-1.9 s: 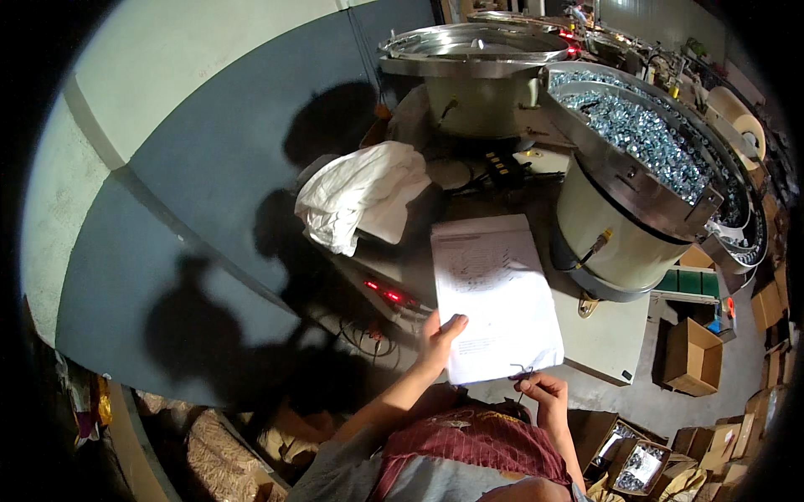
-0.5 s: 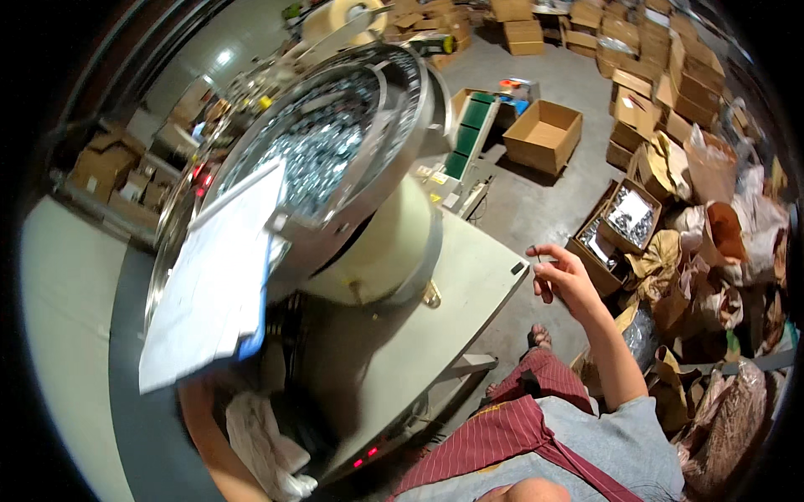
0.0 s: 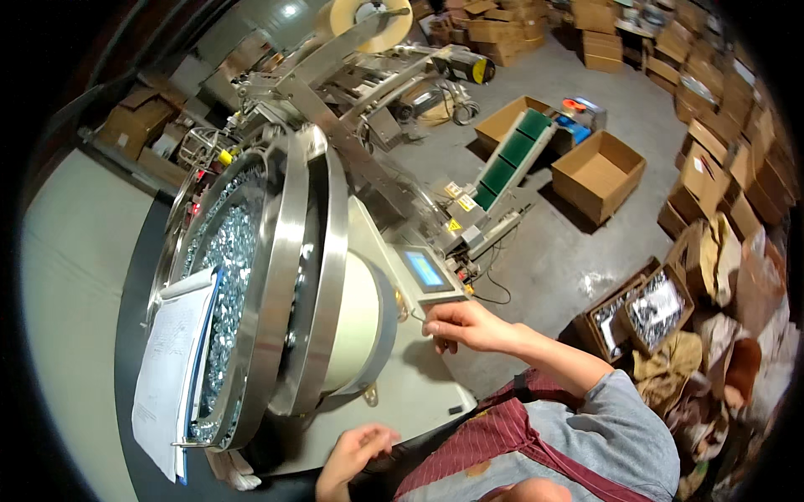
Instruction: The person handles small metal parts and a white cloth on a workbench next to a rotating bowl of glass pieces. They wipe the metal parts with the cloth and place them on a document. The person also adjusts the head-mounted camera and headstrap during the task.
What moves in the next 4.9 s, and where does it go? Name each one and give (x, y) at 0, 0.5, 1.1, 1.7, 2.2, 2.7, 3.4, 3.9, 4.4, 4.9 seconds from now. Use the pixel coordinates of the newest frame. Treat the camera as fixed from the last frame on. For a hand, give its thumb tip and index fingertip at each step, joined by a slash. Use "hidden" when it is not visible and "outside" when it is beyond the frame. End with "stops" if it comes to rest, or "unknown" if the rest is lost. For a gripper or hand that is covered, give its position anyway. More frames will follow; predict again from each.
thin black hex key: (418, 318) hidden hidden hidden hidden hidden hidden hidden hidden (384, 391)
brass and black metal assembly: hidden hidden hidden hidden hidden hidden hidden (402, 396) (391, 412) (391, 412)
small brass block: hidden hidden hidden hidden hidden hidden hidden (325, 418) (327, 426) (344, 439)
left hand: (378, 437)/(385, 439) (309, 440)/(296, 442) (351, 326)/(333, 330) (362, 369)/(347, 379) (384, 474)/(380, 486) (377, 466)/(371, 475) (356, 446)/(361, 452) (351, 437)/(337, 455) (326, 430)/(322, 423) (344, 441)/(340, 433)
right hand: (433, 326)/(431, 331) (465, 204)/(461, 204) (380, 116)/(370, 121) (378, 116)/(375, 118) (389, 111)/(388, 115) (395, 109)/(395, 114) (488, 243)/(496, 244) (434, 385)/(438, 372) (419, 358)/(434, 362) (396, 408)/(392, 407)

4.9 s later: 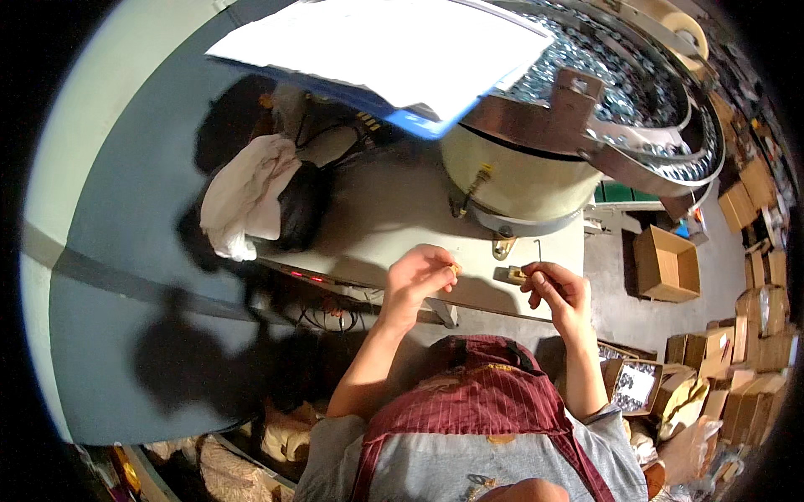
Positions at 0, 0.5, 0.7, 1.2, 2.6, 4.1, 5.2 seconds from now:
white cloth: (247, 192) (247, 192) (247, 192) (248, 202) (430, 322) (490, 299) (491, 296)
thin black hex key: (539, 252) (557, 261) (563, 260) (576, 258) (564, 282) (545, 287) (548, 285)
small brass block: (455, 267) (424, 250) stops
left hand: (450, 269)/(449, 258) (425, 254)/(423, 234) (348, 209)/(336, 192) (243, 199)/(232, 169) (411, 333)/(399, 282) (496, 300)/(507, 252) (504, 298)/(519, 258)
right hand: (537, 275)/(526, 271) (562, 283)/(559, 274) (589, 282)/(587, 266) (574, 283)/(580, 246) (580, 277)/(584, 270) (560, 291)/(550, 295) (567, 289)/(555, 289)

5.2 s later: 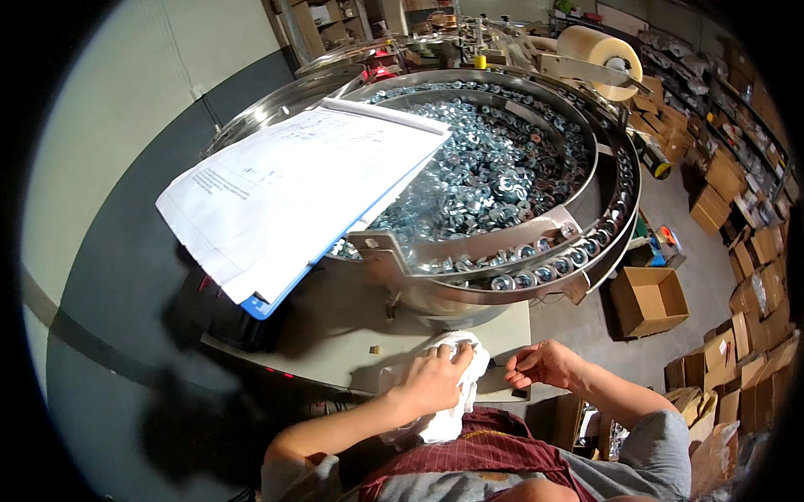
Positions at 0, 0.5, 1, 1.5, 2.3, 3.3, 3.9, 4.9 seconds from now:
white cloth: (446, 383) (449, 383) (451, 381) (448, 386) (441, 383) (446, 395) (447, 399) (350, 373)
thin black hex key: (499, 365) (500, 357) (497, 352) (493, 344) (490, 360) (499, 353) stops
left hand: (456, 384)/(466, 345) (454, 383)/(465, 341) (454, 381)/(460, 339) (455, 378)/(456, 335) (425, 359)/(425, 325) (455, 361)/(458, 354) (459, 367)/(458, 361) (324, 335)/(315, 326)
right hand: (519, 366)/(507, 367) (526, 361)/(514, 353) (507, 351)/(508, 350) (507, 344)/(511, 335) (510, 371)/(501, 361) (520, 361)/(515, 349) stops

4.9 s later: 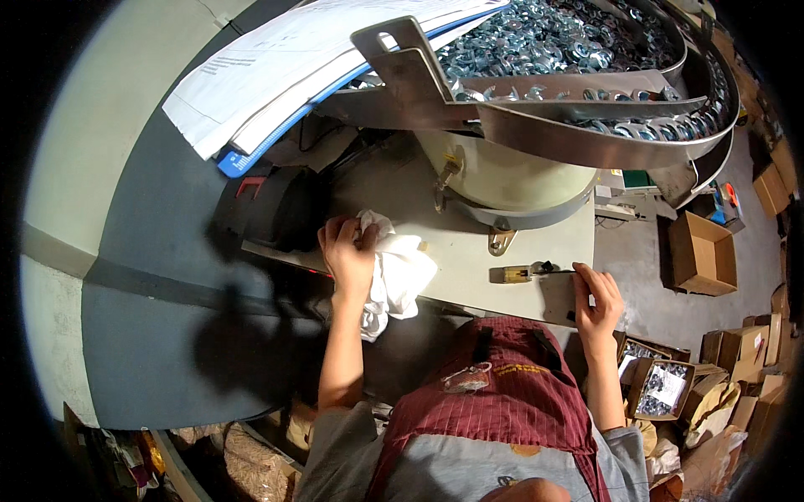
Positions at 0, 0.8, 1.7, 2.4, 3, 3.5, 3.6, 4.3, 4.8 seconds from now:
white cloth: (392, 274) (395, 301) (454, 313) (492, 318) (492, 318) (493, 318) (493, 318) (495, 311) (491, 287)
left hand: (366, 232)/(356, 222) (422, 249)/(422, 239) (473, 276)/(472, 269) (510, 273)/(508, 269) (510, 274)/(511, 269) (509, 275)/(513, 268) (508, 271)/(511, 260) (500, 270)/(500, 251) (504, 277)/(498, 258)

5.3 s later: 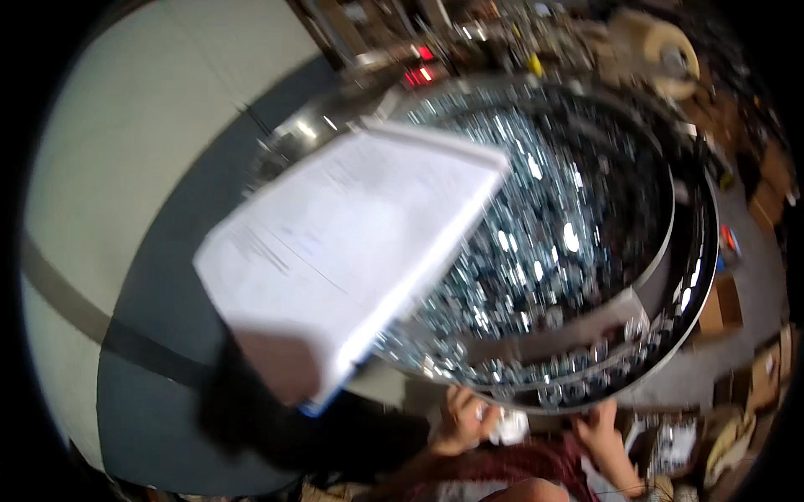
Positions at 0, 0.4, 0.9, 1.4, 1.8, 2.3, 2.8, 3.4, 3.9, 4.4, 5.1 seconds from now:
white cloth: (502, 424) (462, 452) (502, 430) stops
left hand: (493, 405)/(486, 396) (502, 406)/(498, 391) (508, 399)/(509, 394) (508, 397)/(506, 393) (510, 395)/(500, 393) (511, 394)/(504, 395) (512, 397)/(503, 397) (512, 394)/(506, 395) (514, 394)/(507, 392) (507, 396)/(508, 392) (509, 402)/(511, 395)
right hand: (570, 410)/(571, 394) (573, 393)/(573, 381) (571, 389)/(570, 379) (570, 390)/(570, 378) (567, 389)/(567, 377) stops

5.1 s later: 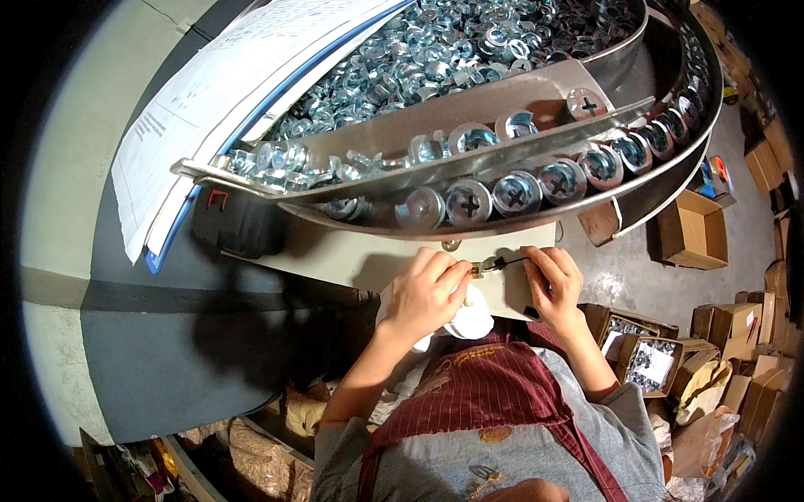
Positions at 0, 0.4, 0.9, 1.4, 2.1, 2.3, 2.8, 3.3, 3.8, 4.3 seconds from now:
left hand: (465, 278)/(466, 270) (463, 279)/(467, 266) (460, 271)/(460, 262) (468, 272)/(467, 267) (462, 279)/(465, 264) (451, 264)/(452, 255) (452, 286)/(451, 253) (462, 268)/(469, 239) (466, 271)/(475, 247) (470, 268)/(477, 245)

